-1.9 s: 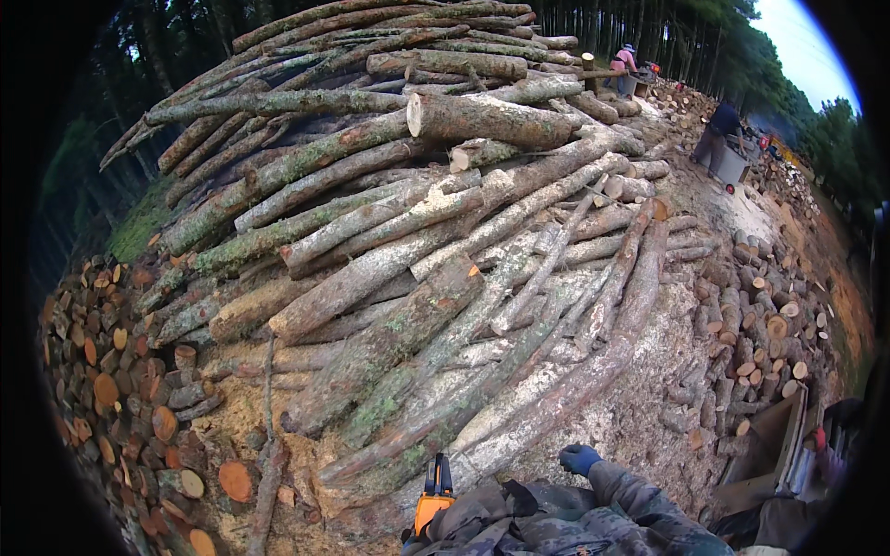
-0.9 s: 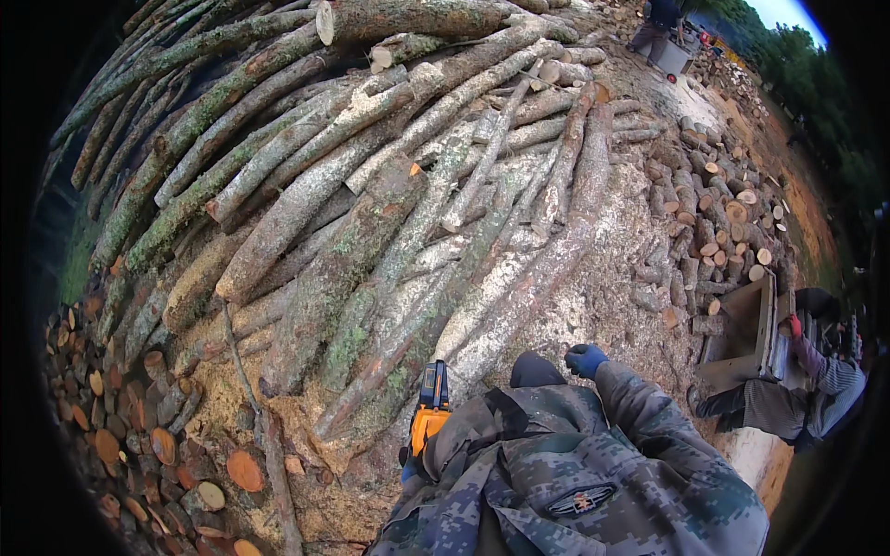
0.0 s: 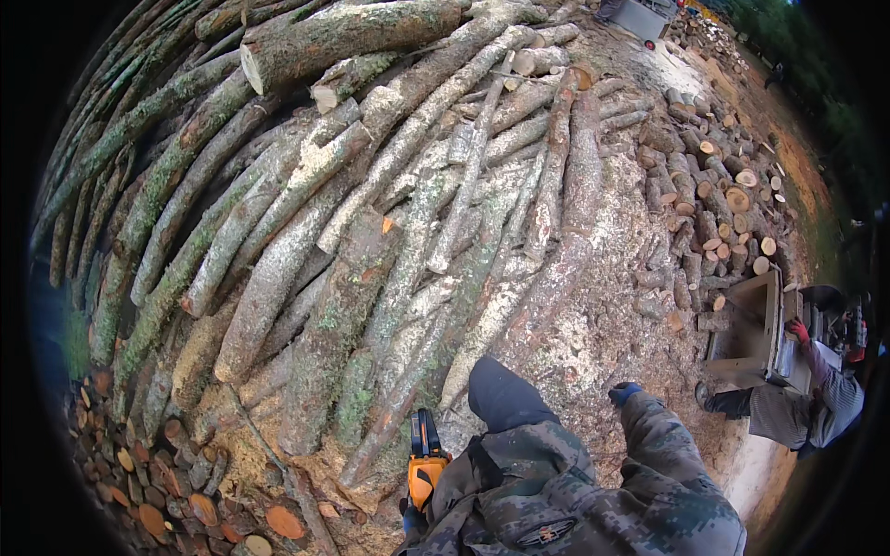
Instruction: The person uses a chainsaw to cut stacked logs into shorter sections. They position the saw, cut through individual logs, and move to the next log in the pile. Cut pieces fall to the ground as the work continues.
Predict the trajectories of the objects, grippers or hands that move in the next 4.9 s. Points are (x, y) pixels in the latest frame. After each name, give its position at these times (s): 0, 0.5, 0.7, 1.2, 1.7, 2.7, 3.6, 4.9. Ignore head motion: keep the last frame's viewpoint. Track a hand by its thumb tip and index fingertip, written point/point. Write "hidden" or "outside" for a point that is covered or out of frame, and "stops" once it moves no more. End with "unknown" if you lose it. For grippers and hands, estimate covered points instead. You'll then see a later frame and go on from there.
orange and black chainsaw: (427, 477) (316, 446) (318, 421) (317, 382) (230, 266) (217, 194) (218, 194) (224, 212)
short thick log with pale cut end: (348, 39) (348, 39) (348, 39) (348, 39) (348, 39) (326, 46) (376, 69) (600, 248)
left hand: (399, 498)/(404, 494) (330, 454)/(336, 449) (314, 447)/(319, 441) (282, 402)/(288, 397) (198, 283)/(200, 288) (179, 198)/(190, 212) (181, 193)/(192, 207) (213, 192)/(216, 206)
right hand: (599, 391)/(601, 394) (507, 230)/(510, 229) (472, 253)/(478, 249) (558, 259)/(561, 261) (424, 161)/(434, 159) (247, 44)/(258, 40) (315, 90)/(322, 76) (448, 408)/(466, 418)

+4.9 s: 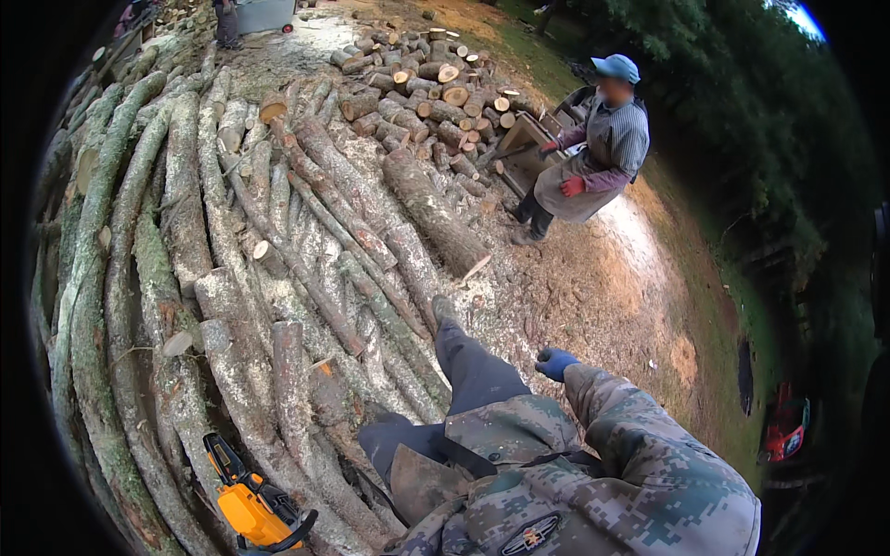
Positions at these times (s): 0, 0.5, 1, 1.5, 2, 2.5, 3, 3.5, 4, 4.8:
orange and black chainsaw: (254, 512) (257, 514) (250, 504) (318, 446) (472, 336) (477, 326) (462, 367) (461, 356) (437, 351) (347, 392)
left hand: (228, 517)/(243, 519) (231, 534)/(244, 535) (221, 513)/(230, 517) (292, 446)/(294, 447) (448, 339)/(444, 344) (474, 303)/(457, 310) (437, 357)/(424, 373) (431, 347)/(417, 366) (399, 339)/(391, 355) (269, 408)/(277, 419)
right hand: (532, 363)/(537, 357) (517, 346)/(519, 338) (526, 348)/(529, 341) (442, 345)/(421, 316) (501, 315)/(485, 303) (508, 320)/(497, 314) (491, 343)/(482, 336) (496, 339)/(488, 328) (477, 333)/(467, 327) (402, 347)/(383, 339)

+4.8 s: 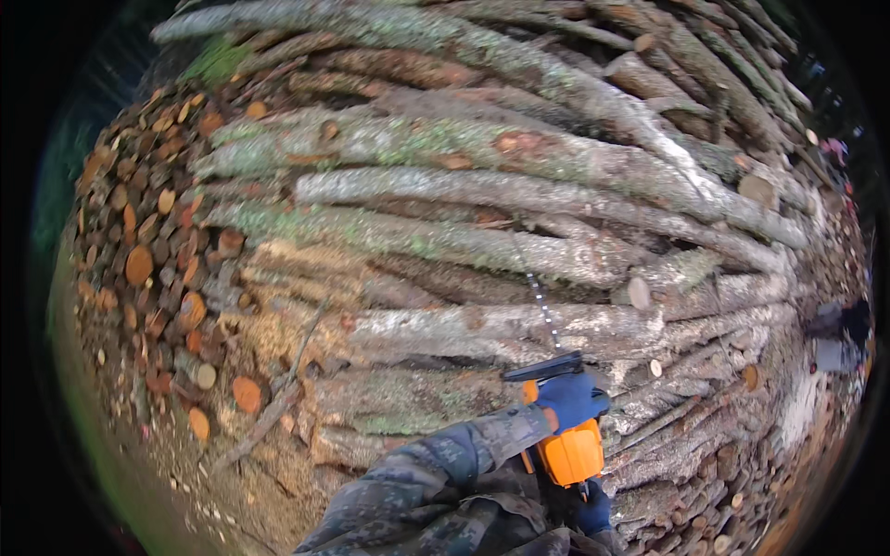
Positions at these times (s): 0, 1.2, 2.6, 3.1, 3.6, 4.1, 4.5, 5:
orange and black chainsaw: (570, 448) (587, 382) (612, 341) (596, 327) (588, 323) (596, 326) (593, 334) (598, 318)
left hand: (610, 403)/(590, 394) (656, 363)/(633, 346) (678, 309)/(648, 294) (662, 283)/(631, 269) (658, 277)/(631, 268) (662, 280)/(632, 271) (662, 287)/(633, 277) (651, 261)/(621, 257)
right hand: (569, 493)/(579, 480) (547, 434)/(556, 428) (578, 407)/(584, 403) (565, 390)/(570, 382) (564, 381)/(578, 365) (571, 386)/(584, 371) (561, 399)/(569, 392) (568, 386)/(576, 379)

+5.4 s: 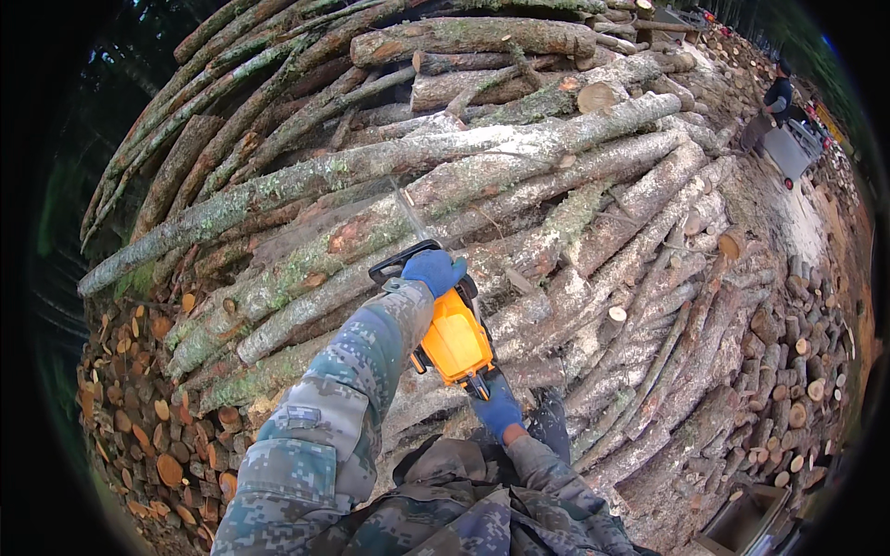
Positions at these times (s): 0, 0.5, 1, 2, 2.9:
orange and black chainsaw: (452, 336) (453, 332) (441, 328) (441, 314) (439, 304)
left hand: (467, 261)/(445, 269) (467, 258)/(445, 266) (450, 256)/(434, 266) (449, 246)/(431, 259) (443, 234)/(423, 247)
right hand: (474, 399)/(485, 385) (471, 393)/(482, 381) (463, 391)/(473, 381) (462, 377)/(473, 367) (458, 368)/(470, 359)

